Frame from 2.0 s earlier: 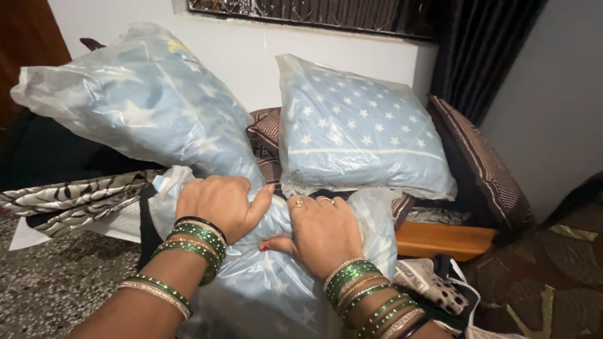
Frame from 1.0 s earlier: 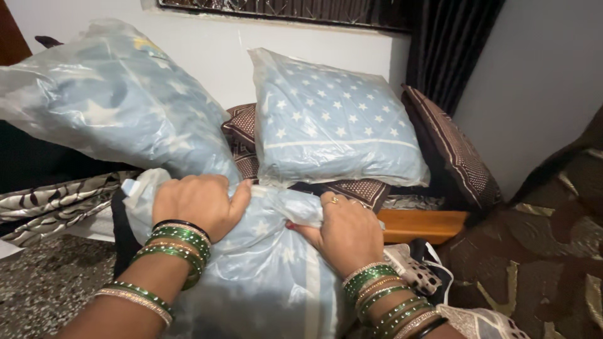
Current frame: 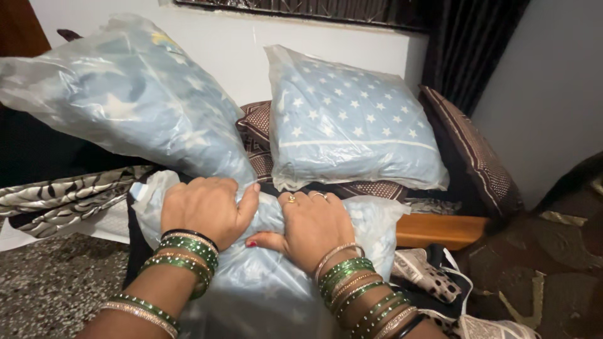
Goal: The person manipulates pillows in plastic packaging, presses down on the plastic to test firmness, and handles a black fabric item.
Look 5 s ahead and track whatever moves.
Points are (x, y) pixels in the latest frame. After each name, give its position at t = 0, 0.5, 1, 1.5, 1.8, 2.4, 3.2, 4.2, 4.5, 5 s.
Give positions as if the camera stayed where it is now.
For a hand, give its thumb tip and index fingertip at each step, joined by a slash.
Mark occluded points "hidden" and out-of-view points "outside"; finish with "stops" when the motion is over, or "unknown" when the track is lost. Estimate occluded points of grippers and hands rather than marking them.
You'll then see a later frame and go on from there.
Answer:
blue star pillow in plastic bag: (264, 268) (269, 264) (279, 262) (250, 204) (245, 264) (258, 267) (264, 272) (260, 269) (265, 265) (273, 257)
left hand: (255, 187)/(230, 204) (262, 187)/(240, 201) (239, 186)/(196, 135) (171, 137)/(174, 125) (282, 219)/(250, 175) (281, 223)/(238, 199) (281, 252)/(254, 190) (259, 231)/(225, 206) (205, 229)/(189, 142) (208, 170)/(196, 175)
right hand: (249, 244)/(288, 211) (255, 241)/(295, 212) (296, 259)/(338, 226) (336, 149)/(362, 158) (367, 220)/(382, 170) (277, 237)/(302, 182) (292, 242)/(328, 201) (254, 266)/(288, 213) (285, 273)/(321, 216) (280, 214)/(302, 171)

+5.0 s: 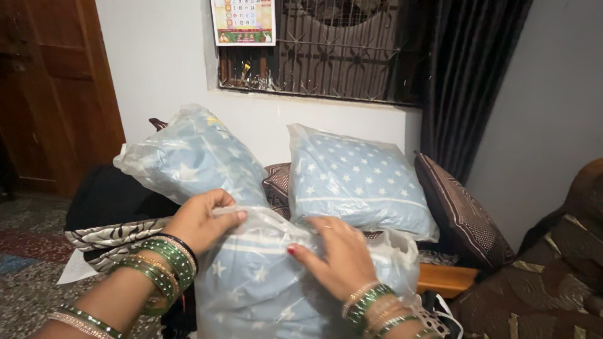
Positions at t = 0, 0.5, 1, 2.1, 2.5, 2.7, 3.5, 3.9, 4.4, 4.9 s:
blue star pillow in plastic bag: (287, 282) (288, 284) (289, 295) (285, 299) (281, 303) (280, 301) (283, 298) (277, 303) (280, 303) (276, 297)
left hand: (244, 216)/(235, 219) (235, 207)/(231, 214) (265, 260)/(258, 224) (251, 267)/(231, 263) (247, 260)/(228, 267) (254, 259)/(228, 251) (277, 273)/(250, 257) (278, 270)/(250, 260) (271, 265)/(247, 257) (247, 297)/(233, 257)
right hand: (294, 249)/(310, 218) (285, 226)/(290, 230) (282, 229)/(286, 231) (326, 237)/(337, 234) (278, 278)/(293, 252) (273, 269)/(301, 257) (327, 279)/(337, 234) (319, 265)/(342, 256) (353, 273)/(358, 262) (330, 256)/(330, 247)

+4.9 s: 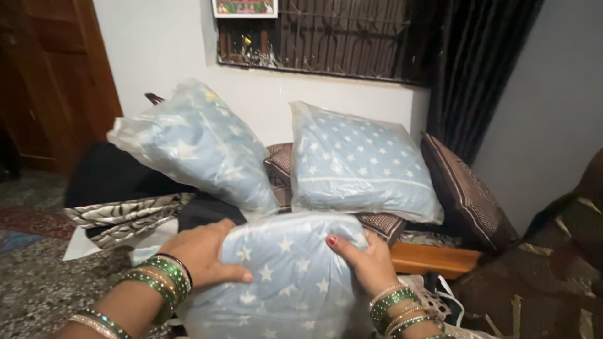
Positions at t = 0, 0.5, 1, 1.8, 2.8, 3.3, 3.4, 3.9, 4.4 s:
blue star pillow in plastic bag: (278, 281) (276, 274) (290, 260) (286, 256) (288, 243) (286, 246) (286, 247) (286, 241) (288, 240)
left hand: (248, 281)/(233, 241) (276, 260)/(279, 211) (267, 228)/(264, 206) (288, 235)/(270, 196) (282, 217)/(263, 186) (282, 209)/(265, 181) (281, 211)/(265, 180) (275, 210)/(260, 179) (278, 212)/(261, 184)
right hand: (333, 239)/(333, 231) (278, 209)/(299, 185) (279, 215)/(300, 162) (295, 235)/(317, 205) (296, 229)/(316, 200) (302, 223)/(319, 199) (304, 223)/(320, 201) (313, 222)/(326, 201) (311, 223)/(326, 205)

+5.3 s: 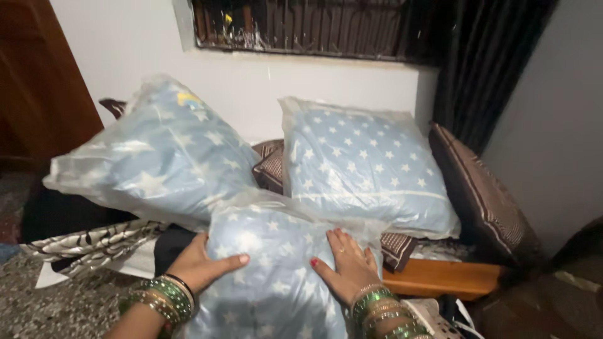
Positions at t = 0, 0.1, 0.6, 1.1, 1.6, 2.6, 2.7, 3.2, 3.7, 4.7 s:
blue star pillow in plastic bag: (278, 273) (284, 270) (277, 217) (192, 165) (189, 166) (195, 150) (190, 143) (194, 140) stops
blue star pillow in plastic bag: (366, 168) (366, 168) (366, 168) (366, 168) (366, 168) (366, 168) (357, 160) (362, 162) (373, 167) (327, 223)
left hand: (245, 258)/(227, 238) (257, 267)/(246, 233) (255, 205)/(231, 189) (157, 79)/(106, 75) (189, 134)/(120, 96) (244, 112)/(232, 79) (286, 126)/(276, 96) (326, 146)/(288, 131) (351, 144)/(336, 149) (288, 181)/(302, 155)
right hand: (315, 263)/(332, 233) (321, 265)/(337, 238) (343, 196)/(342, 177) (230, 166)/(241, 142) (262, 201)/(272, 168) (337, 178)/(360, 140) (339, 196)/(364, 149) (335, 203)/(364, 154) (354, 228)/(388, 175) (405, 225)/(393, 175)

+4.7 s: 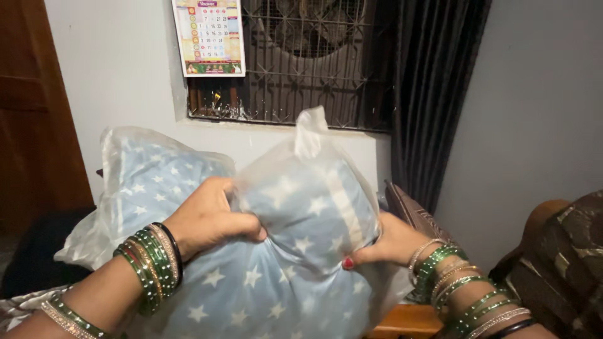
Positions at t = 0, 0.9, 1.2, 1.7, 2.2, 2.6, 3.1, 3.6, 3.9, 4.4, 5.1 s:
blue star pillow in plastic bag: (287, 259) (282, 295) (297, 286) (298, 289) (289, 289) (289, 288) (291, 286) (291, 289) (292, 293) (292, 284) (293, 286)
left hand: (258, 227)/(270, 209) (277, 262)/(272, 233) (295, 258)/(270, 214) (300, 255)/(277, 229) (296, 251)/(273, 231) (296, 251)/(272, 230) (296, 248)/(272, 230) (297, 249)/(272, 234) (298, 250)/(273, 232) (295, 250)/(271, 243) (296, 253)/(273, 243)
right hand: (351, 263)/(347, 223) (319, 280)/(324, 259) (340, 255)/(360, 243) (308, 257)/(335, 235) (307, 253)/(333, 233) (309, 253)/(334, 235) (311, 253)/(333, 235) (312, 253)/(335, 236) (314, 254)/(336, 236) (309, 234)/(335, 227) (332, 237)/(343, 240)

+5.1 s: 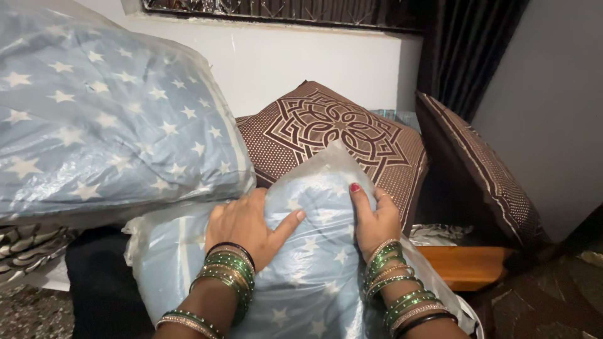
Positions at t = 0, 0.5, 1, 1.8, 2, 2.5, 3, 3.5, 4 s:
blue star pillow in plastic bag: (297, 259) (297, 258) (294, 260) (303, 291) (304, 315) outside outside outside outside
left hand: (301, 215)/(262, 199) (298, 212)/(262, 204) (272, 208)/(264, 200) (246, 304)/(217, 222) (244, 333)/(229, 261) outside/(188, 239) outside/(257, 243) outside/(256, 277) outside/(240, 288)
right hand: (354, 187)/(367, 190) (342, 186)/(372, 160) (280, 202)/(297, 189) (318, 252)/(344, 203) (339, 306)/(356, 214) outside/(428, 219) outside/(331, 222) outside/(358, 275) outside/(339, 257)

